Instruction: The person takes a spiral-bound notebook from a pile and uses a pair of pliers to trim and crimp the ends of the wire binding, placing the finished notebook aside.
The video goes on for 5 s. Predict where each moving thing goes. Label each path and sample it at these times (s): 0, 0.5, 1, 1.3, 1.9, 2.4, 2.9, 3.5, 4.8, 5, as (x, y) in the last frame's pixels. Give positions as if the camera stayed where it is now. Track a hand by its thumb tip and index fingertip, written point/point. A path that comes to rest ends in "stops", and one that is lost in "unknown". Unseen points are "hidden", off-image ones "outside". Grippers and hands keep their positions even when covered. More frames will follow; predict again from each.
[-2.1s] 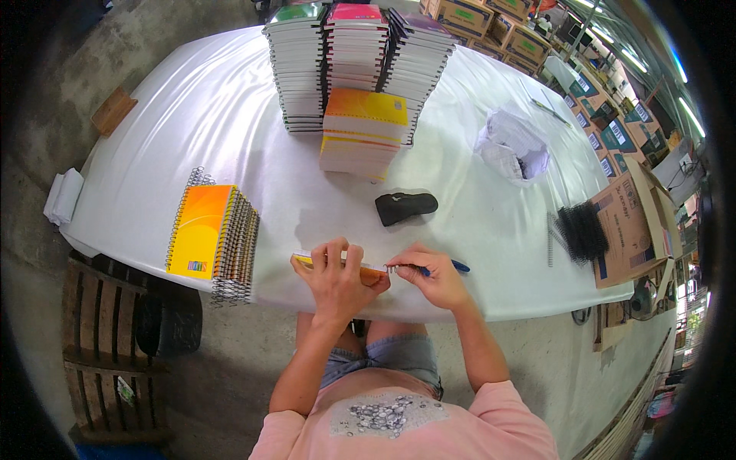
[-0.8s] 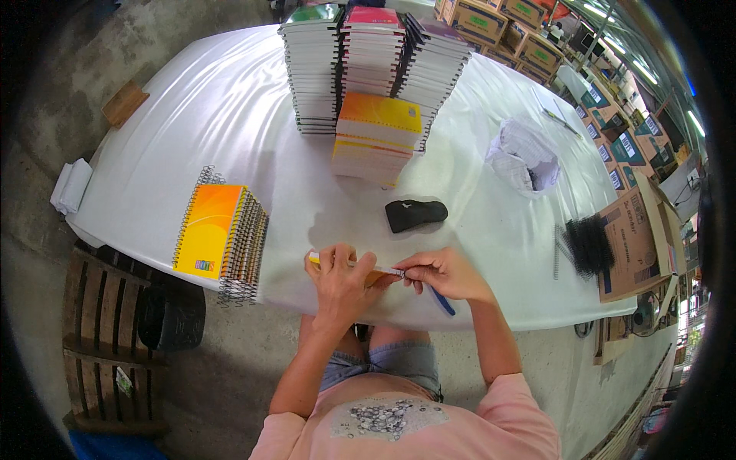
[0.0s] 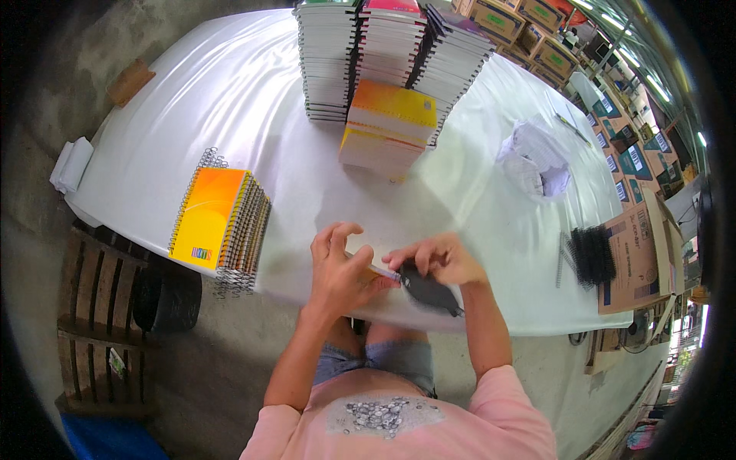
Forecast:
yellow-orange notebook: (368, 271) (366, 267) (367, 256) (366, 262) (373, 256) (372, 254) (369, 238) (356, 230) (197, 224) (200, 222)
black spiral binding coil: (421, 296) (422, 289) (415, 269) (407, 273) (383, 256) (384, 243) (385, 232) (374, 225) (225, 233) (229, 230)
black rubber pad tool: (428, 289) (389, 260) (381, 241) (415, 262) (359, 229) (444, 210) stops
blue-handled pliers: (437, 290) (437, 290) (437, 290) (437, 290) (437, 290) (437, 290) (407, 289) (375, 299) (455, 272) (455, 272)
left hand: (381, 279)/(363, 262) (386, 278)/(358, 251) (376, 265)/(346, 236) (382, 268)/(346, 231) (382, 264)/(334, 220) (356, 242)/(331, 222) (368, 254)/(321, 222) (357, 254)/(322, 244) (161, 253)/(177, 220) (172, 238)/(178, 218)
right hand: (425, 276)/(421, 268) (410, 261)/(407, 255) (398, 244)/(402, 242) (401, 241)/(406, 241) (380, 238)/(371, 231) (455, 246)/(461, 224) (397, 304)/(403, 273) (392, 299)/(385, 273) (227, 176)/(214, 140) (353, 128)/(362, 96)

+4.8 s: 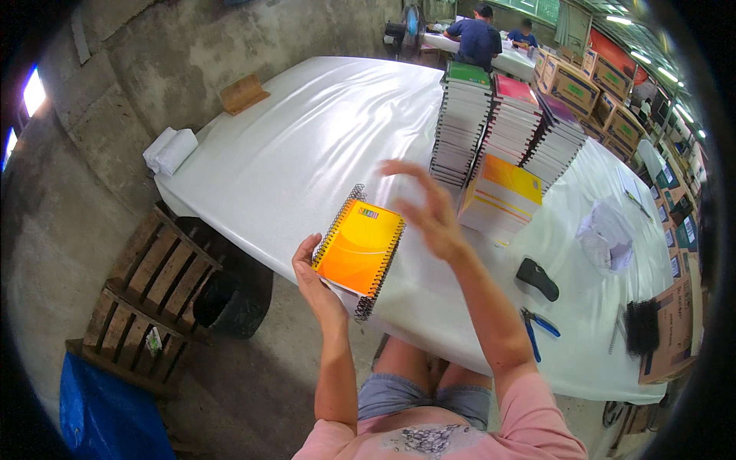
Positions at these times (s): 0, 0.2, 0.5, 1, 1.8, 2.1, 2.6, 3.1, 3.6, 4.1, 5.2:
yellow-orange notebook: (512, 179) (512, 179) (504, 177) (532, 184) (439, 312) (453, 303) (454, 304) (455, 306) (454, 310) (463, 309) (464, 311)
black spiral binding coil: hidden hidden hidden hidden (598, 294) (576, 274) (561, 264) (542, 252) (463, 254) (501, 271) (511, 274)
black spiral binding coil: hidden hidden hidden hidden (600, 331) (584, 287) (578, 283) (554, 266) (510, 249) (548, 275) (565, 265)
left hand: (294, 263)/(309, 238) (309, 252)/(312, 236) (313, 250)/(319, 237) (440, 338)/(426, 299) (463, 317)/(455, 299) (478, 311)/(468, 300) (483, 312)/(475, 298) (484, 313)/(475, 299) (479, 318)/(471, 304) (490, 318)/(481, 306) (490, 322)/(482, 305)
right hand: (391, 214)/(384, 180) (484, 197)/(494, 172) (526, 184)/(532, 183) (534, 196)/(557, 187) (594, 316)/(601, 298) (577, 293)/(581, 271) (569, 279)/(566, 262) (546, 271)/(547, 249) (483, 268)/(477, 247) (516, 276)/(509, 266) (539, 259)/(535, 250)

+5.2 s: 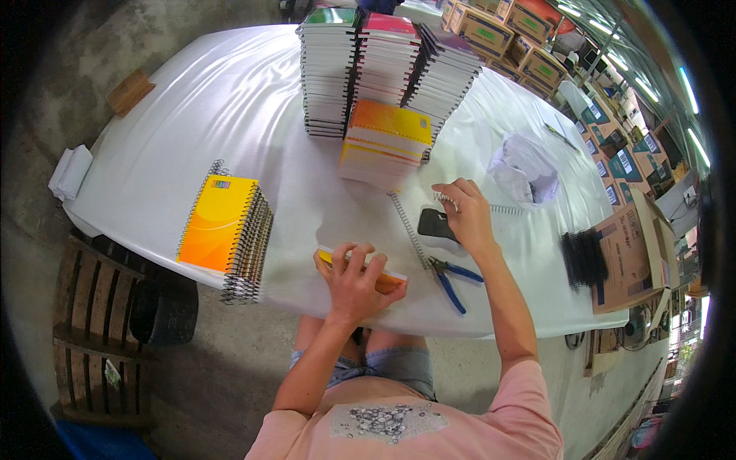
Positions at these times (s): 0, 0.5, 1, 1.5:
black spiral binding coil: (478, 206) (431, 273) stops
right hand: (445, 203)/(437, 194) (417, 276)/(414, 268) (414, 279)/(410, 271) (421, 281)/(413, 265)

